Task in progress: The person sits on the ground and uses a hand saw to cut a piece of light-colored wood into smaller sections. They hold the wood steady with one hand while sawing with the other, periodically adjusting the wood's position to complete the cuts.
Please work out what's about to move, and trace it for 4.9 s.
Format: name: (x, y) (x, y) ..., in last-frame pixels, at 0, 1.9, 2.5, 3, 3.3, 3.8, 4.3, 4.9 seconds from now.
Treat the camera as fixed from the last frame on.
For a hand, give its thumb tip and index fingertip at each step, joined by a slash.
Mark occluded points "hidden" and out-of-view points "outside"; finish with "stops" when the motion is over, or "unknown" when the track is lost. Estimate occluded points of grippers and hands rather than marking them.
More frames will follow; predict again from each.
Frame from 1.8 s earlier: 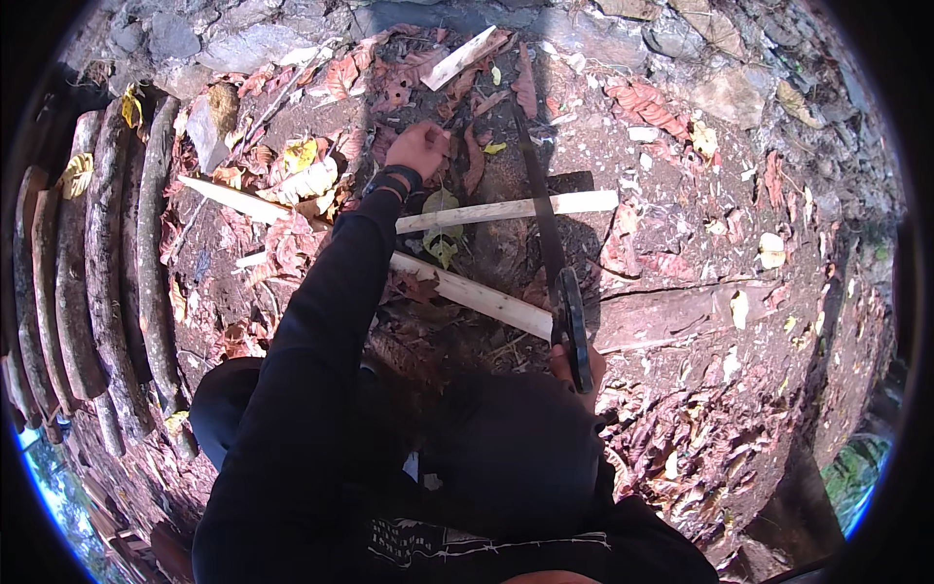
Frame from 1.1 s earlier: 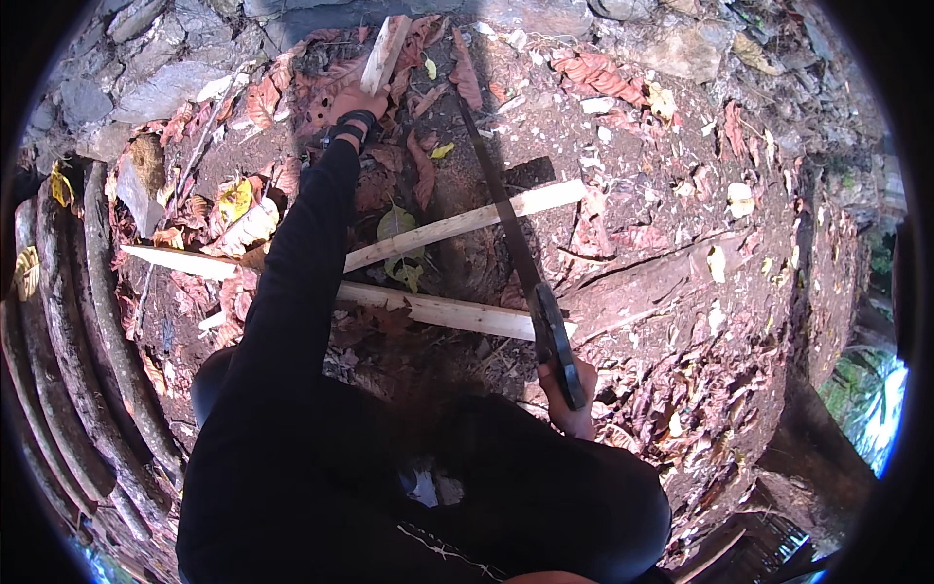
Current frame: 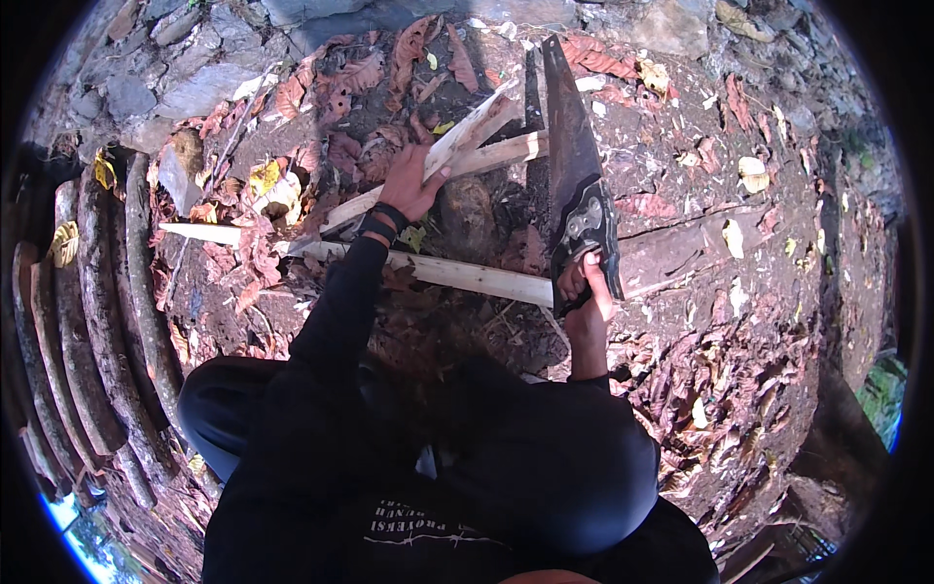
hand saw with black handle: (575, 172) (474, 219) (473, 213) (477, 234) (492, 245) (499, 241) (468, 193) (461, 179)
short light-colored wood piece: (470, 131) (495, 136) stops
long light-colored wood strip: (455, 166) (426, 175) (430, 172) (423, 174) stops
right hand: (588, 253)/(584, 272) (486, 295)/(490, 298) (485, 293)/(490, 299) (487, 309)/(491, 312) (505, 327)/(512, 323) (523, 346)/(532, 341) (487, 266)/(495, 277) (478, 248)/(488, 259)

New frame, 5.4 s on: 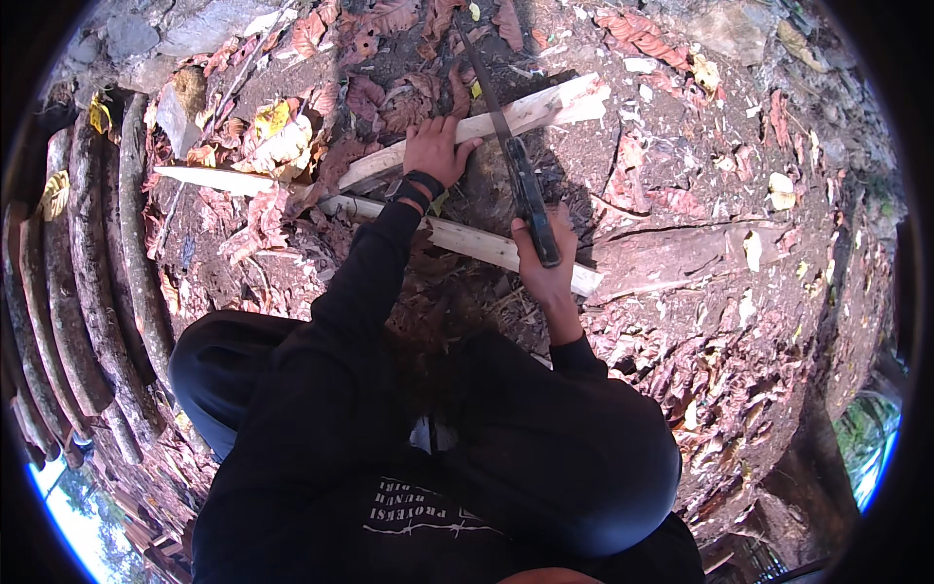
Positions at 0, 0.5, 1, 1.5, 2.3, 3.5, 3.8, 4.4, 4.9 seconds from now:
hand saw with black handle: (509, 143) (513, 154) (532, 210) (603, 186) (648, 209) (654, 208) (658, 215) (658, 213) (641, 200)
short light-colored wood piece: (549, 102) (549, 102) (549, 102) (523, 106) (550, 103) (543, 110) (552, 117) (560, 129) (548, 129)
left hand: (476, 141)/(454, 124) (476, 140)/(453, 124) (479, 139)/(455, 122) (534, 140)/(509, 88) (505, 113)/(511, 92) (517, 136)/(504, 105) (514, 142)/(503, 109) (519, 150)/(508, 118) (508, 157)/(503, 105)
right hand: (515, 223)/(521, 237) (522, 233)/(529, 247) (545, 306)/(551, 318) (592, 317)/(592, 323) (632, 316)/(632, 322) (632, 317)/(625, 344) (642, 326)/(632, 346) (635, 321)/(627, 333) (624, 320)/(616, 332)

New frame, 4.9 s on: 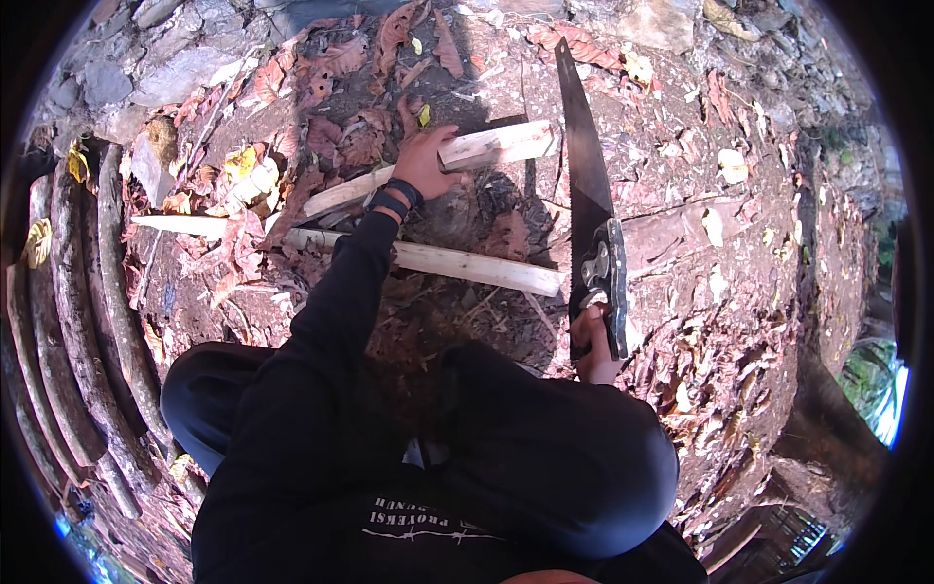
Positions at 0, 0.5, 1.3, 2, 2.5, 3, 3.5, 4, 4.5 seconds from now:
hand saw with black handle: (590, 194) (457, 194) (455, 199) (458, 191) (528, 172) (567, 177) (493, 199) stops
short light-colored wood piece: (495, 143) (496, 139) (496, 139) (496, 139) (483, 134) (394, 74) (373, 86) stops
long light-colored wood strip: (414, 169) (419, 167) (421, 167) (419, 167) (414, 163) (414, 163) (420, 163) (437, 167) (436, 162)
left hand: (463, 176)/(454, 128) (411, 158)/(406, 159) (418, 158)/(402, 175) (413, 155)/(401, 175) (458, 151)/(445, 125) (382, 90)/(371, 70) (432, 174)/(417, 155) (452, 172)/(425, 158) (455, 168)/(427, 150)
right hand: (591, 308)/(585, 322) (463, 279)/(468, 279) (454, 266)/(461, 273) (468, 275)/(473, 283) (538, 289)/(539, 303) (568, 298)/(566, 308) (514, 294)/(520, 305) (513, 288)/(518, 302) (514, 283)/(517, 292)

